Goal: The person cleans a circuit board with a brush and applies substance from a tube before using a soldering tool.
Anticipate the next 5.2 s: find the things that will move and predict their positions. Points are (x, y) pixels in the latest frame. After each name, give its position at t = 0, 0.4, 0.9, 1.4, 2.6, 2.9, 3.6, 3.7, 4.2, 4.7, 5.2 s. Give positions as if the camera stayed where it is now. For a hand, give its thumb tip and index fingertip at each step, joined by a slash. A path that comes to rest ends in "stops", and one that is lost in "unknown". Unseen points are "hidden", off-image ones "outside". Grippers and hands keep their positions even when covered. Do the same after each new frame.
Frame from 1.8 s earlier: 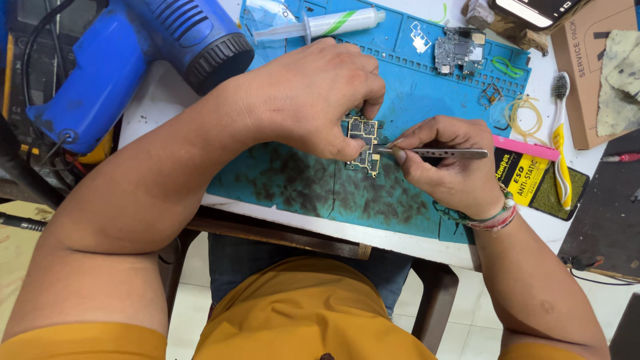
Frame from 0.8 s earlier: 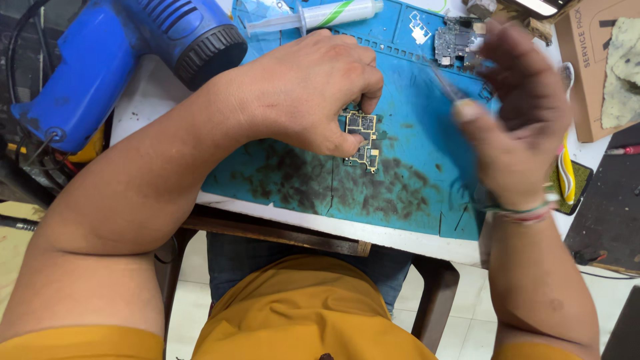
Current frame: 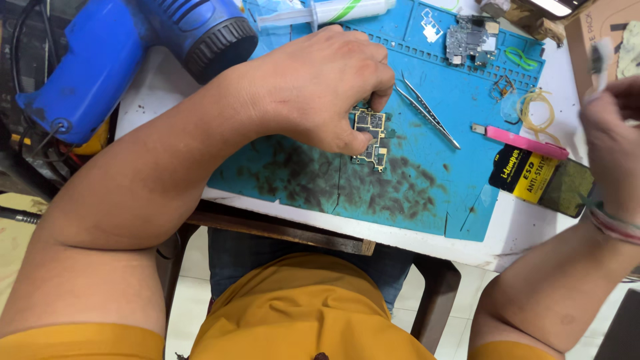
yellow and white toothbrush: (597, 85) (432, 158) (401, 153) (376, 157) (441, 127) (435, 135) (442, 130) (444, 119) (448, 111) (393, 140) (383, 136)
pink utility knife: (521, 141) (521, 141) (521, 141) (521, 141) (521, 141) (521, 141) (537, 127) stops
left hand: (358, 139)/(366, 108) (358, 142)/(364, 109) (359, 143)/(363, 108) (361, 141)/(363, 108) (363, 143)/(364, 111) (361, 141)/(363, 109) (361, 143)/(364, 110) (360, 143)/(363, 110) (355, 141)/(356, 98) (350, 162)/(359, 119) (352, 161)/(373, 118)
right hand: (596, 109)/(591, 105) (418, 168)/(420, 155) (411, 164)/(409, 156) (412, 171)/(386, 154) (418, 149)/(395, 140) (415, 149)/(393, 142) (419, 153)/(396, 138) (419, 145)/(402, 129) (449, 113)/(454, 106) (417, 156)/(403, 142) (414, 166)/(385, 138)

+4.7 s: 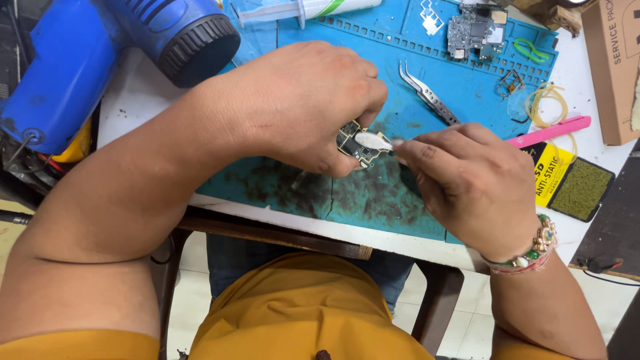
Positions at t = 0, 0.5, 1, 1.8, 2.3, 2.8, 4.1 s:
yellow and white toothbrush: (388, 145) (379, 141) (374, 143) (370, 143) (386, 145) (370, 146) (362, 148)
left hand: (345, 166)/(354, 121) (347, 165)/(368, 120) (342, 165)/(364, 120) (340, 164)/(349, 128) stops
right hand: (415, 159)/(399, 145) (412, 170)/(381, 141) (411, 169)/(381, 145) (409, 169)/(384, 149) (420, 164)/(393, 145) (409, 164)/(385, 150) (402, 168)/(376, 154)

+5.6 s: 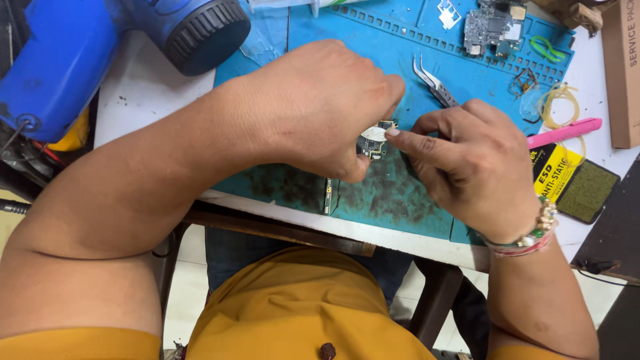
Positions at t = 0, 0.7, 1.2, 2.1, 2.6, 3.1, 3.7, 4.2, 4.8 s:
curved metal tweezers: (442, 93) (442, 93) (442, 93) (442, 93) (442, 93) (442, 93) (442, 93) (496, 103) (460, 151)
yellow and white toothbrush: (380, 134) (389, 130) (379, 130) (382, 134) (384, 136) (381, 136) (506, 70) (541, 106) (541, 106)
right hand: (422, 156)/(394, 138) (427, 154)/(400, 134) (420, 154)/(390, 134) (421, 155)/(393, 138) (422, 158)/(398, 138) (417, 155)/(393, 139) (507, 100)/(501, 86) (500, 94)/(494, 79) (425, 147)/(428, 135)

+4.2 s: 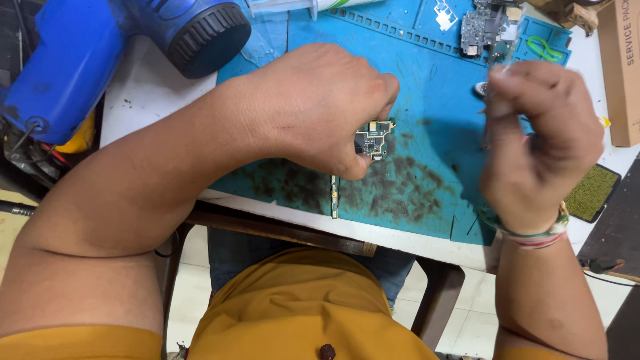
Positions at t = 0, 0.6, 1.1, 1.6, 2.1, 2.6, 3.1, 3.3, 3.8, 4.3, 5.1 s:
curved metal tweezers: (492, 100) (458, 149) (439, 157) stops
right hand: (496, 91)/(490, 77) (423, 146)/(427, 134) (412, 155)/(408, 141) (409, 157)/(406, 141) (410, 157)/(406, 143) (412, 158)/(406, 144) (412, 157)/(406, 143) (412, 157)/(408, 143) (411, 158)/(405, 144) (406, 159)/(404, 143) (406, 162)/(402, 144)

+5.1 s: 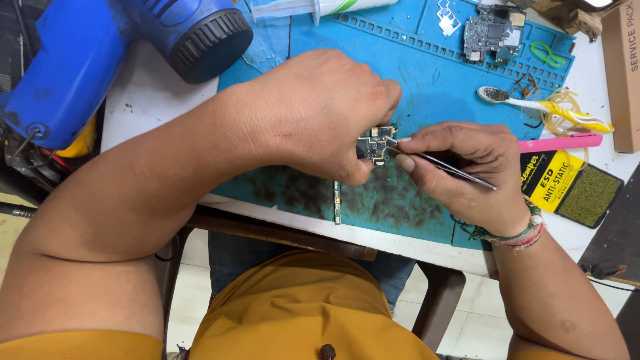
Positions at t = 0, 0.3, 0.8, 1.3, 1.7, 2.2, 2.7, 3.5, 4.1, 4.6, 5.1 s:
gold-edged phone circuit board: (372, 145) (372, 145) (372, 145) (371, 146) (375, 144) (369, 149) (382, 145) (385, 154) stops
curved metal tweezers: (441, 164) (441, 164) (441, 163) (443, 163) (473, 158) (478, 147) (486, 143) (453, 156) stops
left hand: (358, 168)/(364, 115) (358, 168)/(364, 115) (358, 168)/(364, 115) (357, 168)/(363, 115) (363, 161)/(359, 112) (339, 178)/(379, 115) (369, 170)/(376, 101) (353, 167)/(370, 103) stops
right hand: (409, 164)/(405, 146) (408, 163)/(404, 146) (412, 163)/(407, 146) (414, 162)/(410, 148) (435, 145)/(439, 143) (452, 120)/(459, 123) (452, 112)/(461, 113) (415, 149)/(416, 137) stops

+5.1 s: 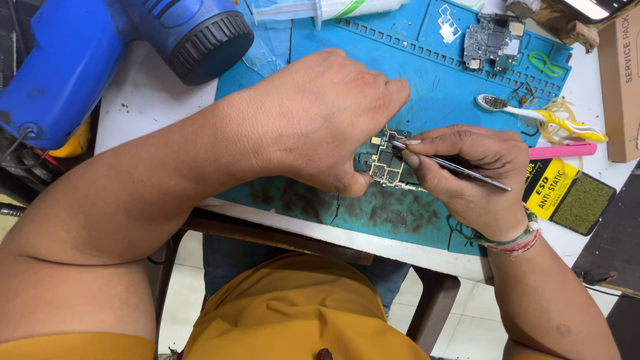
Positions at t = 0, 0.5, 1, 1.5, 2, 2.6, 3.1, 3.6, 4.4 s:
gold-edged phone circuit board: (387, 160) (387, 160) (388, 159) (388, 160) (389, 159) (390, 158) (385, 166) (408, 141) (408, 141)
curved metal tweezers: (452, 166) (451, 167) (453, 168) (452, 164) (452, 166) (439, 156) (429, 182) (453, 145) (534, 134)
syringe tube with green stripe: (334, 7) (334, 7) (334, 7) (334, 7) (334, 7) (334, 7) (382, 8) (394, 24) (404, 61)
left hand: (354, 174)/(371, 111) (354, 172)/(371, 111) (355, 173)/(373, 111) (354, 172)/(371, 112) (356, 172)/(372, 112) (376, 128)/(363, 90) (355, 30)/(341, 10) (356, 33)/(369, 6) (360, 58)/(390, 47)
right hand: (416, 159)/(413, 147) (416, 161)/(414, 149) (417, 161)/(415, 149) (415, 159)/(415, 145) (415, 159)/(414, 148) (384, 168)/(418, 126) (391, 187)/(401, 144) (404, 170)/(456, 105) (525, 129)/(516, 108)

